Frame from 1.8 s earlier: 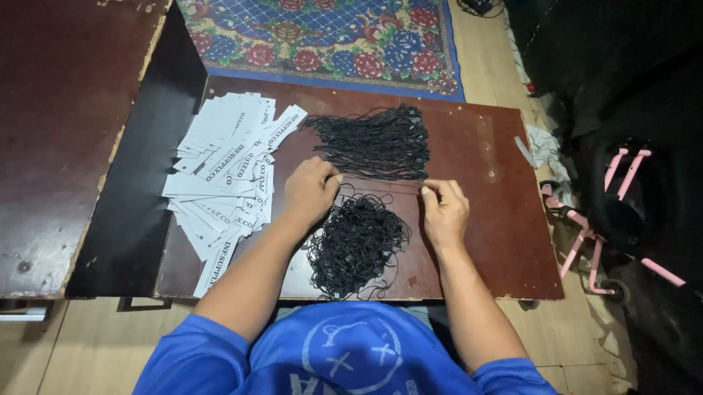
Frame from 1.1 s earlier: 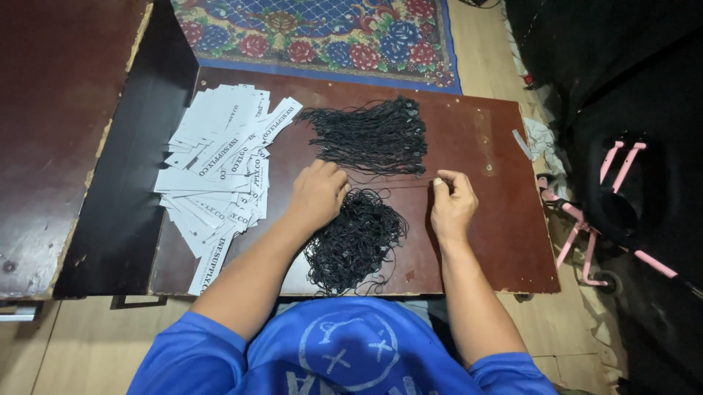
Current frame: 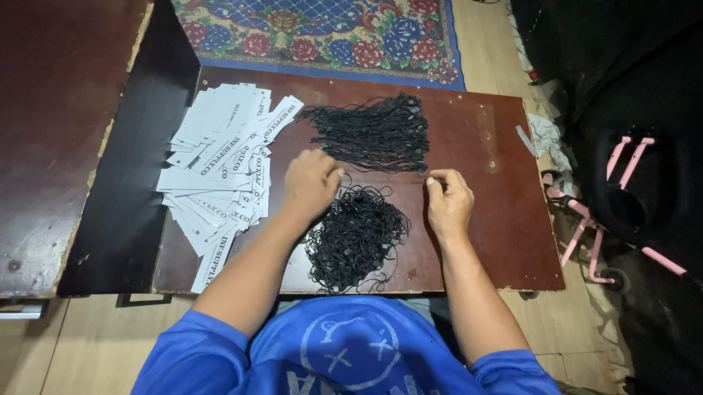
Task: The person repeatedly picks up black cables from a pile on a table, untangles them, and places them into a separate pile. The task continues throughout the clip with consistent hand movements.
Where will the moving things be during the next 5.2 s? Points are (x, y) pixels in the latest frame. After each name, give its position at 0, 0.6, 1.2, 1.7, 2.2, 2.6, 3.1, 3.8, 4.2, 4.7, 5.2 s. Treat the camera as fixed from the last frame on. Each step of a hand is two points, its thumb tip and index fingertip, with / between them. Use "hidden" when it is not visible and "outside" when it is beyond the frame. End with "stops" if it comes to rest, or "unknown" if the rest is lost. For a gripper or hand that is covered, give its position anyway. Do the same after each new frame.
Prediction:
thin black cord: (383, 181) (373, 175) (375, 173) (374, 171) (374, 170) (374, 169) hidden hidden hidden hidden hidden
left hand: (340, 173)/(333, 174) (320, 166)/(319, 165) (324, 177)/(324, 180) (325, 175)/(325, 179) (325, 176)/(329, 167) (325, 175)/(330, 164) (339, 176)/(339, 168) (343, 172)/(343, 167) (338, 171)/(338, 160) stops
right hand: (431, 181)/(431, 175) (429, 181)/(427, 175) (426, 190)/(419, 187) (422, 190)/(419, 180) (420, 189)/(420, 176) (420, 188)/(421, 174) (393, 214)/(394, 209) (401, 216)/(401, 214) stops

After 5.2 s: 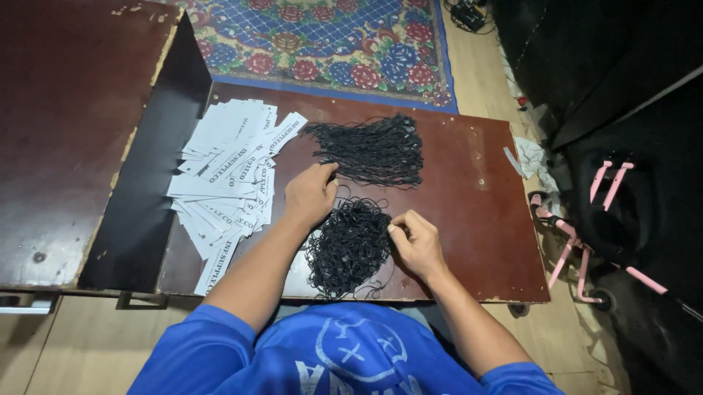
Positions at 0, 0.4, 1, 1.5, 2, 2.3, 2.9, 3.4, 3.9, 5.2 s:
left hand: (336, 181)/(336, 167) (338, 180)/(337, 165) (344, 183)/(343, 167) (368, 220)/(378, 202) (369, 206)/(376, 206) (368, 206)/(370, 205) (374, 224)/(371, 223) (362, 194)/(362, 184) (373, 216)/(373, 216) (370, 250)/(380, 198)
right hand: (392, 226)/(392, 227) (394, 224)/(393, 225) (397, 220)/(395, 219) (414, 200)/(412, 193) (417, 178)/(414, 178) (417, 184)/(415, 186) (421, 184)/(417, 181) (426, 187)/(419, 181) (422, 186)/(417, 183) (427, 187)/(426, 180)

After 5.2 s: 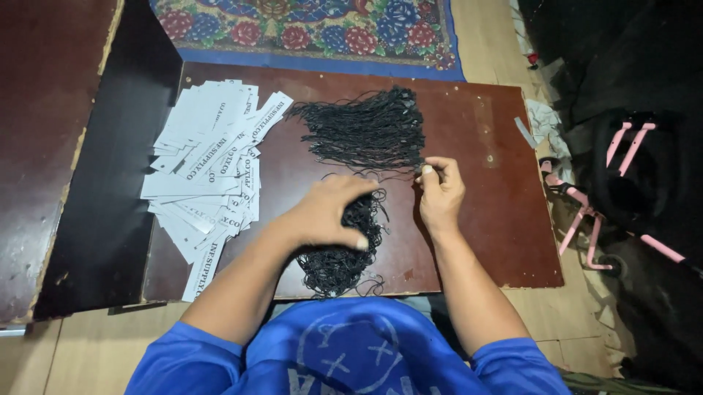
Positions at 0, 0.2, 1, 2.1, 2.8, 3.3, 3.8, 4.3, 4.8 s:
tangled pile of black cords: (339, 241) (347, 239) (352, 233) (355, 221) (356, 238) stops
thin black cord: (391, 180) (393, 182) (399, 192) (401, 192) (393, 189) (401, 186) (400, 171) (368, 174) (367, 177)
left hand: (367, 245)/(377, 185) (364, 233)/(377, 205) (371, 299)/(380, 225) (354, 239)/(372, 206) (389, 222)/(386, 209) (382, 187)/(385, 187) (378, 175)/(383, 175) (323, 175)/(318, 172) (307, 172)/(303, 172)
right hand: (429, 168)/(427, 161) (427, 168)/(425, 161) (426, 167)/(425, 160) (424, 167)/(424, 159) (408, 175)/(402, 170) (425, 168)/(423, 166) (433, 158)/(430, 154) (415, 178)/(412, 174) (430, 176)/(424, 168)

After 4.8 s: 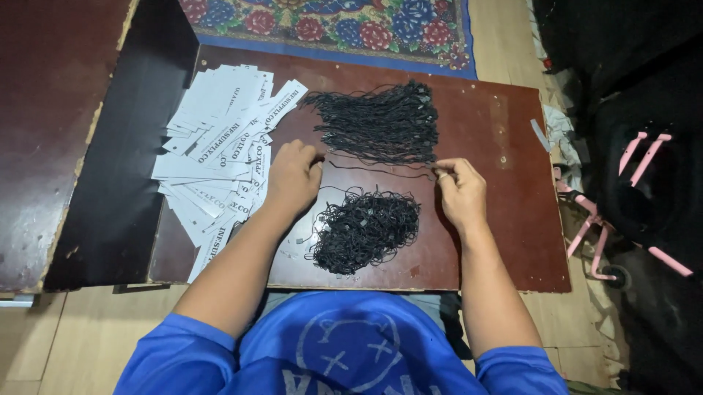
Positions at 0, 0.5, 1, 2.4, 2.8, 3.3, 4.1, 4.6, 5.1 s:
left hand: (318, 164)/(315, 163) (328, 166)/(326, 168) (326, 168)/(324, 168) (368, 217)/(365, 210) (361, 199)/(366, 189) (363, 197)/(366, 186) (365, 198)/(369, 186) (364, 197)/(372, 187) (378, 202)/(380, 184)
right hand: (443, 174)/(437, 166) (440, 183)/(428, 181) (435, 181)/(424, 179) (432, 175)/(426, 166) (375, 213)/(371, 208) (373, 205)/(371, 201) (368, 200)/(369, 198) (392, 190)/(385, 183) (388, 191)/(388, 194)

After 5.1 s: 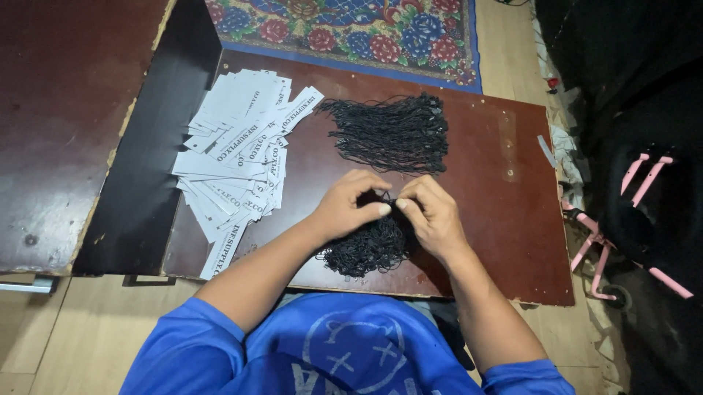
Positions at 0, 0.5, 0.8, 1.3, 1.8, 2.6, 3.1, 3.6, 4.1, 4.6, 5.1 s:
thin black cord: (391, 201) (394, 202) (394, 199) (389, 201) (407, 183) (386, 180) (387, 176) (388, 170) hidden hidden hidden
left hand: (388, 207)/(390, 190) (388, 203)/(389, 193) (383, 199)/(384, 201) (387, 198)/(383, 201) (377, 200)/(378, 202) (334, 168)/(335, 165) (340, 174)/(332, 180) (340, 173)/(341, 165) (348, 174)/(348, 167) (373, 184)/(378, 169) (395, 200)/(400, 204)
right hand: (399, 197)/(398, 200) (403, 201)/(399, 199) (405, 196)/(403, 189) (389, 204)/(389, 207) (443, 171)/(440, 172) (445, 186)/(440, 180) (442, 192)/(432, 187) (433, 191)/(431, 182) (417, 195)/(411, 186) (422, 193)/(422, 195) (430, 192)/(432, 190)

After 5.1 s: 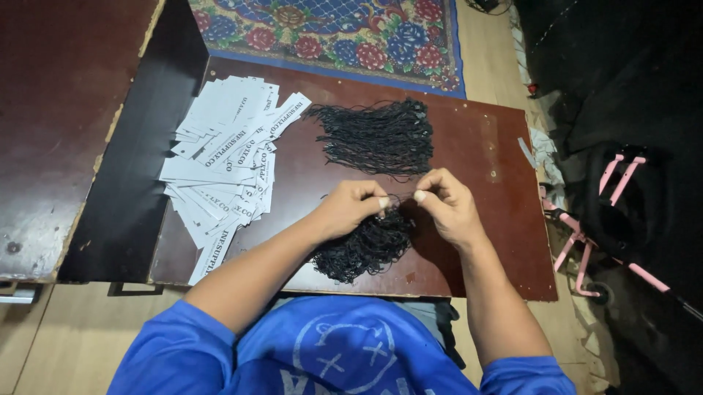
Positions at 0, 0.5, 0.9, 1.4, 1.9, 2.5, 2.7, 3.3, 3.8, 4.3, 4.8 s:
thin black cord: (401, 199) (387, 194) (365, 178) (366, 187) (379, 188) (398, 202) (389, 192) (390, 181) (375, 189) (375, 184) (376, 183)
left hand: (385, 201)/(389, 205) (373, 191)/(378, 197) (347, 174)/(354, 167) (349, 185)/(364, 175) (385, 225)/(381, 219) (398, 222)/(398, 224) (369, 196)/(365, 196) (362, 182)/(364, 192) (333, 180)/(326, 179) (338, 180)/(330, 181) (343, 183)/(336, 186)
right hand: (419, 192)/(421, 191) (398, 200)/(396, 197) (400, 199)/(398, 195) (374, 207)/(373, 198) (409, 185)/(404, 179) (407, 187)/(409, 187) (408, 187)/(406, 181) (428, 182)/(423, 181) (415, 192)/(417, 189) (414, 193)/(412, 183) (416, 194)/(414, 184)

